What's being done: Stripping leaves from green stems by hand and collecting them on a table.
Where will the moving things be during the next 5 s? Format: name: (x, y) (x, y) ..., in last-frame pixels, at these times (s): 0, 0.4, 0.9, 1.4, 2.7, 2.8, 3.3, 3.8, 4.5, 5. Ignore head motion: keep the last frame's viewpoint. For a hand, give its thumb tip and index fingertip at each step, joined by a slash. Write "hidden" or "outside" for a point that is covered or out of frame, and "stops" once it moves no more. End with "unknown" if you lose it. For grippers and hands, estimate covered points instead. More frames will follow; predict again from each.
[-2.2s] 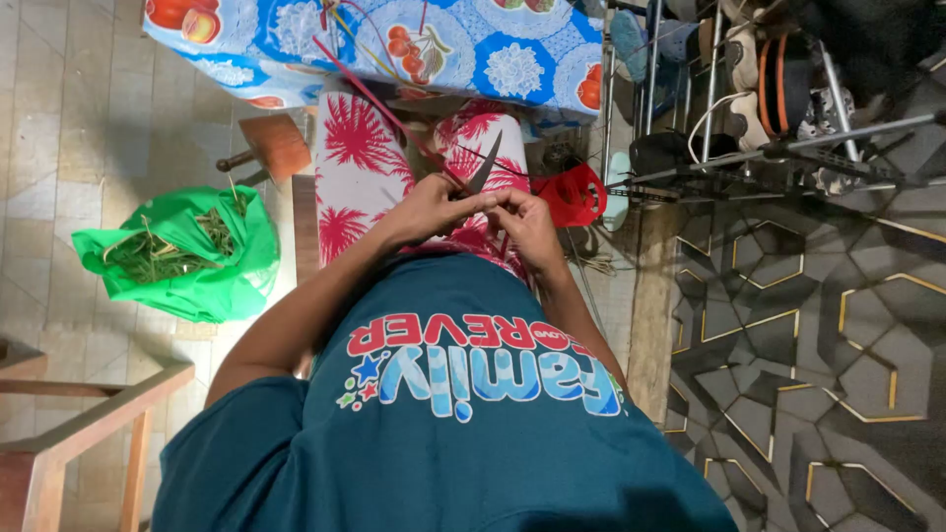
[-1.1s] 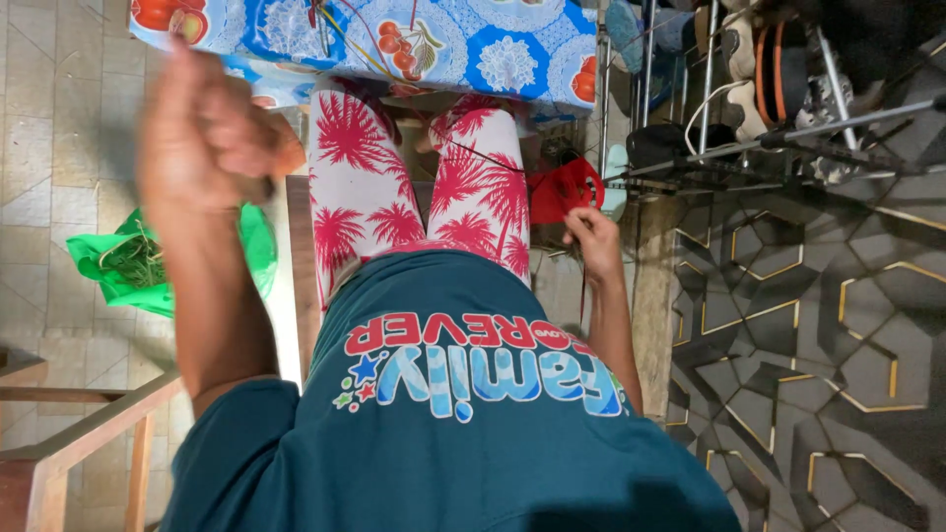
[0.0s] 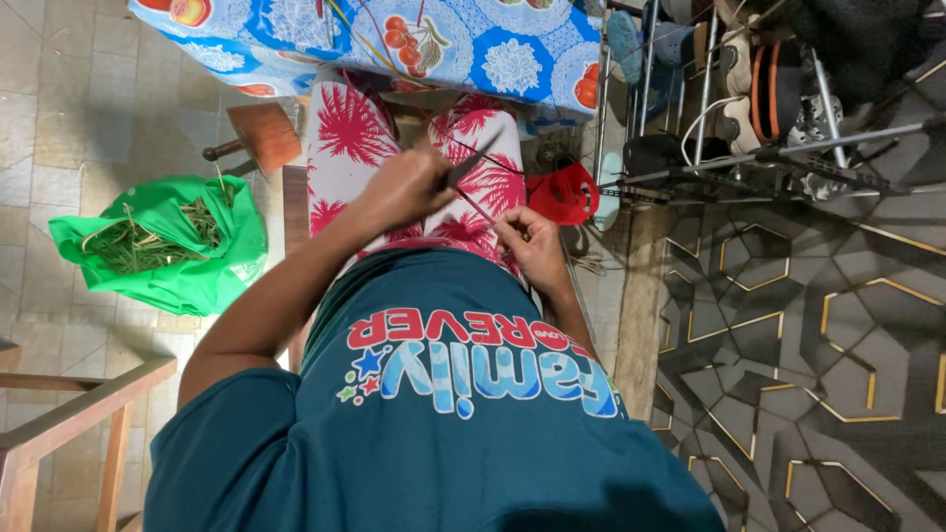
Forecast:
small knife with wooden handle: (454, 174) (369, 111) (368, 84) (479, 199) (395, 124) (461, 205) (400, 157) (433, 155) (473, 154) (472, 164)
long pink leaf strip: (473, 204) (440, 171) (481, 173) (489, 218) (574, 269) (554, 182) (609, 154) (499, 89) (455, 151) (440, 157)
left hand: (447, 202)/(439, 192) (367, 131)/(362, 137) (414, 138)/(405, 137) (474, 224)/(466, 208) (417, 147)/(411, 145) (522, 207)/(525, 183) (435, 141)/(441, 151) (20, 26)/(63, 2) (475, 155)/(467, 196) (489, 167)/(461, 203)
right hand: (498, 224)/(495, 224) (519, 230)/(517, 234) (519, 215)/(517, 215) (488, 223)/(491, 223) (618, 200)/(617, 203) (611, 171)/(607, 177) (807, 170)/(801, 157) (645, 180)/(650, 188) (506, 172)/(508, 174) (488, 175)/(487, 178)

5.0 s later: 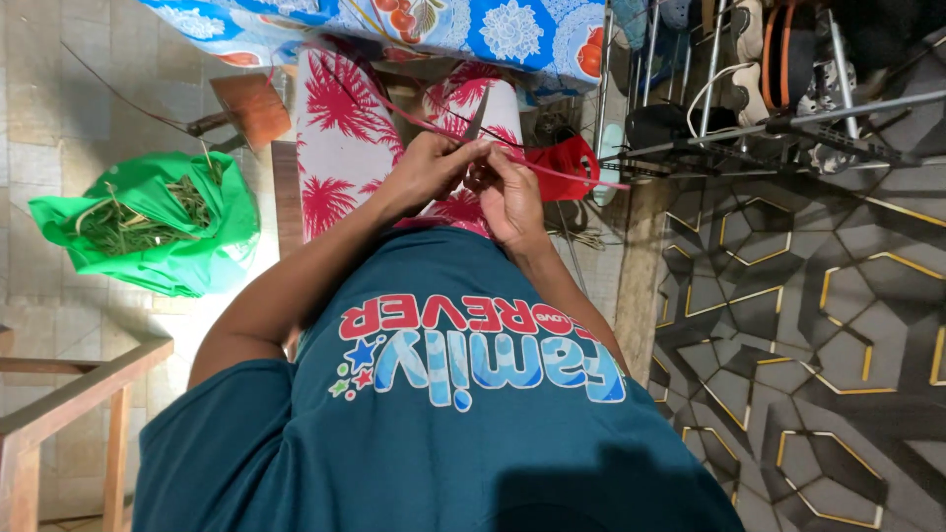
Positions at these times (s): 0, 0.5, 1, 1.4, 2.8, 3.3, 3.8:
small knife with wooden handle: (470, 136) (408, 106) (410, 144) (473, 145) (487, 145) (461, 129) (350, 127)
long pink leaf strip: (436, 129) (439, 117) (463, 134) (441, 133) (399, 98) (407, 105) (396, 68)
left hand: (488, 139)/(459, 178) (434, 93)/(419, 129) (459, 144)/(434, 159) (494, 133)/(468, 175) (498, 151)/(488, 177) (471, 122)/(461, 162) (321, 35)/(377, 105)
right hand: (487, 147)/(486, 151) (518, 171)/(524, 183) (517, 162)/(514, 166) (507, 163)/(508, 169) (505, 151)/(503, 155) (527, 152)/(527, 161) (527, 143)/(523, 152)

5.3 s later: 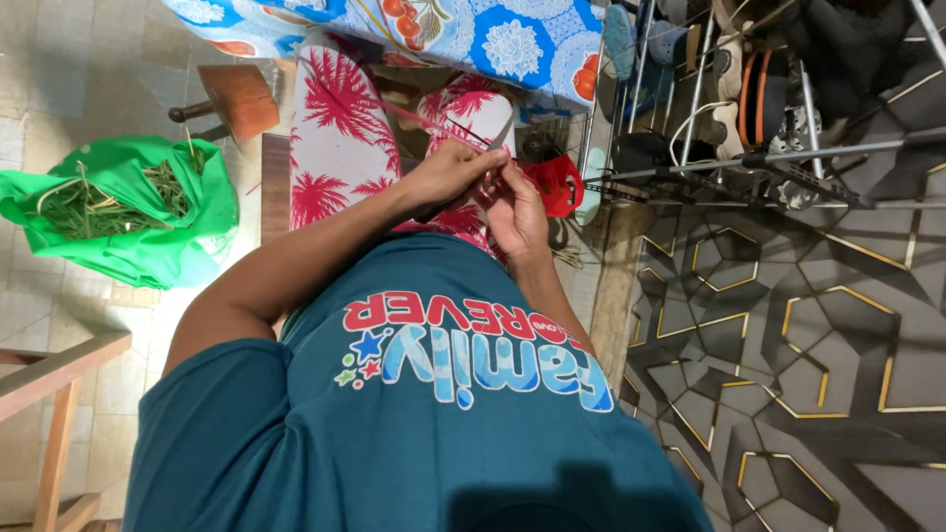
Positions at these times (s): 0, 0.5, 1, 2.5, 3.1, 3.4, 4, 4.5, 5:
small knife with wooden handle: (486, 152) (317, 79) (444, 186) (443, 127) (344, 124) (472, 148) (308, 89) (460, 169) (417, 121)
long pink leaf strip: (414, 117) (420, 86) (506, 175) (477, 144) (444, 119) (477, 153) (449, 113) (464, 146) (480, 137)
left hand: (503, 151)/(478, 184) (352, 9)/(340, 66) (476, 137)/(459, 193) (459, 118)/(438, 158) (357, 61)/(370, 116) (490, 147)/(459, 189) (335, 20)/(325, 78) (489, 157)/(458, 186) (443, 95)/(437, 124)
right hand: (504, 156)/(506, 170) (545, 169)/(543, 183) (477, 169)/(484, 160) (514, 166)/(514, 173) (513, 163)/(513, 163) (490, 156)/(488, 161) (547, 170)/(548, 180) (502, 154)/(501, 165) (532, 171)/(532, 178)

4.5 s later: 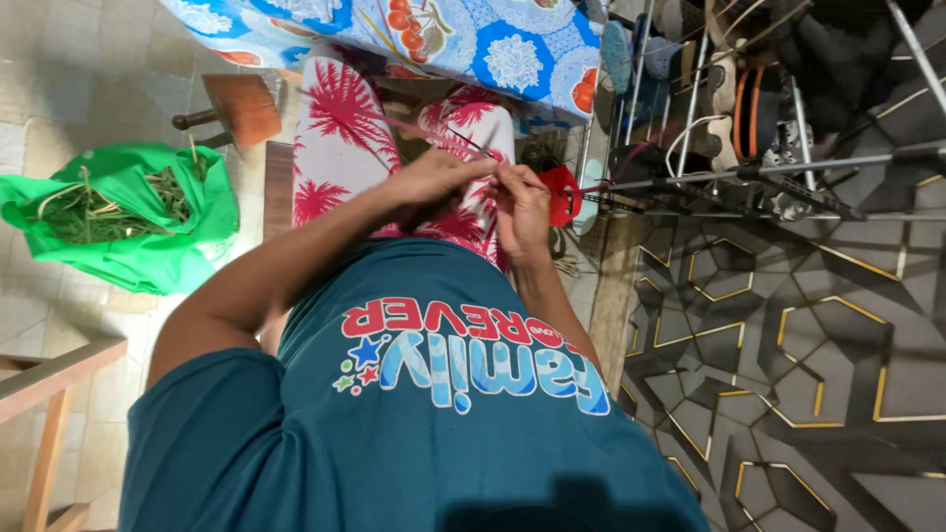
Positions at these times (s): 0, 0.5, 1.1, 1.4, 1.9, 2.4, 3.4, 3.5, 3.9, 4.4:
small knife with wooden handle: (461, 177) (420, 130) (350, 132) (439, 202) (432, 208) (376, 128) (483, 170) (482, 169) (481, 175) (344, 131)
long pink leaf strip: (466, 155) (481, 146) (470, 131) (479, 172) (542, 282) (591, 218) (412, 118) (408, 111) (407, 121) (416, 135)
left hand: (490, 166)/(459, 194) (446, 105)/(439, 134) (388, 76)/(368, 130) (465, 139)/(448, 210) (471, 177)/(448, 206) (403, 70)/(389, 118) (486, 183)/(463, 199) (484, 186)/(462, 201) (485, 187)/(459, 216) (382, 85)/(368, 135)
right hand: (502, 163)/(501, 174) (532, 180)/(531, 187) (541, 166)/(543, 162) (480, 164)/(483, 164) (469, 199)/(471, 197) (615, 237)/(616, 234) (488, 197)/(488, 189) (490, 200)/(491, 190) (487, 200)/(485, 201) (516, 213)/(515, 215)

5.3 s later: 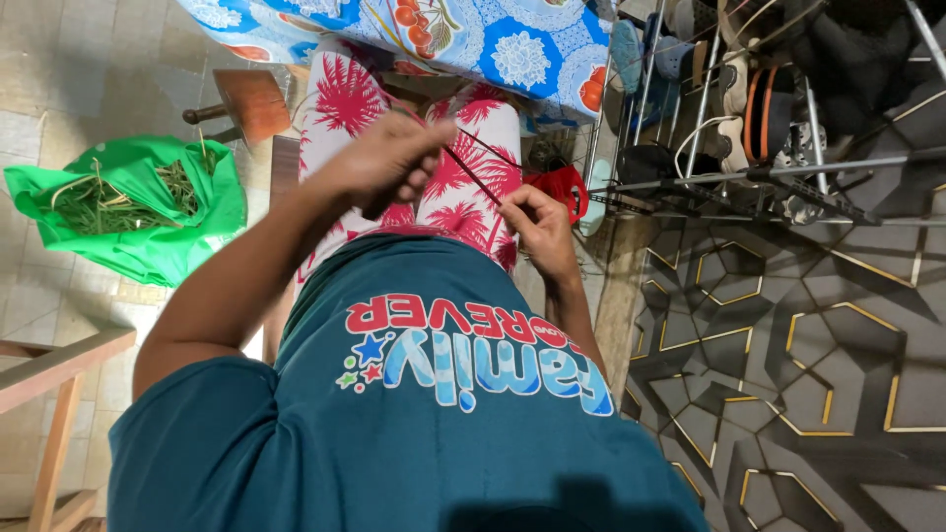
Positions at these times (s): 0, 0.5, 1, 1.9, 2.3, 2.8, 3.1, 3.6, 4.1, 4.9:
small knife with wooden handle: (415, 157) (401, 172) (416, 162) (434, 191) (432, 191) (407, 167) (302, 108) (410, 180) (454, 184) (407, 166)
long pink leaf strip: (451, 154) (424, 136) (456, 159) (457, 174) (457, 173) (467, 154) (416, 120) (293, 126) (303, 121) (452, 150)
left hand: (455, 124)/(427, 171) (467, 166)/(421, 197) (462, 135)/(434, 173) (468, 157)/(446, 198) (467, 161)/(449, 190) (447, 117)/(424, 151) (337, 39)/(313, 85) (435, 124)/(424, 177) (489, 149)/(469, 183) (448, 116)/(428, 159)
right hand: (498, 205)/(498, 211) (488, 195)/(486, 199) (484, 190)/(486, 198) (469, 174)/(469, 170) (469, 180)/(467, 176) (497, 180)/(496, 174) (530, 208)/(539, 200) (504, 168)/(505, 165) (486, 176)/(483, 170) (485, 177)/(486, 173)

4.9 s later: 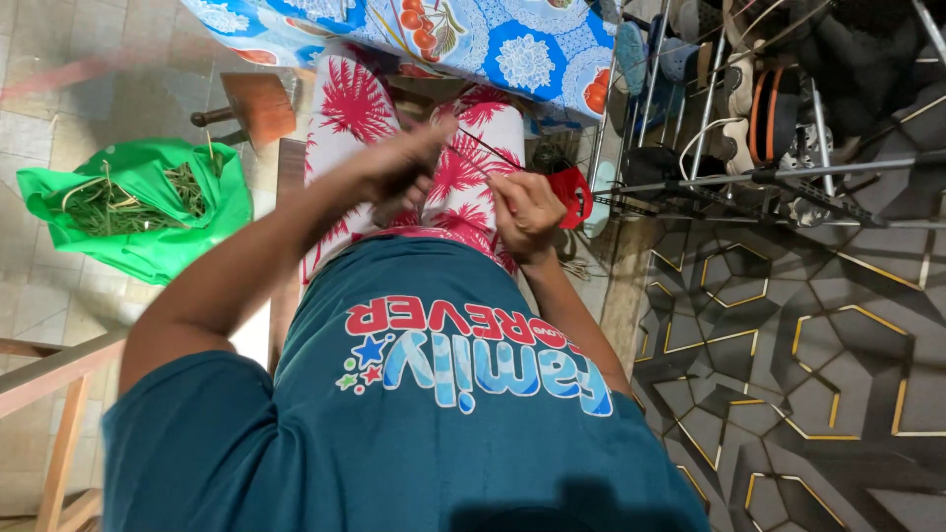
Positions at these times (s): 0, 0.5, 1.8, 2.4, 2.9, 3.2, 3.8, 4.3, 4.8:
small knife with wooden handle: (414, 170) (428, 174) (438, 178) (427, 141) (494, 175) (476, 160) (445, 153) (470, 160) (394, 139)
long pink leaf strip: (458, 154) (354, 158) (482, 171) (455, 152) (425, 103) (425, 112) (470, 157) (431, 142) (445, 140)
left hand: (455, 121)/(435, 163) (471, 135)/(443, 168) (483, 143)/(453, 185) (455, 121)/(430, 161) (506, 182)/(468, 208) (488, 165)/(454, 197) (474, 166)/(451, 185) (483, 168)/(461, 198) (439, 100)/(414, 143)
right hand: (491, 181)/(493, 176) (498, 192)/(499, 184) (504, 199)/(511, 207) (545, 241)/(554, 207) (494, 209)/(496, 199) (496, 208)/(497, 202) (502, 186)/(503, 182) (481, 188)/(483, 188) (508, 211)/(509, 213)

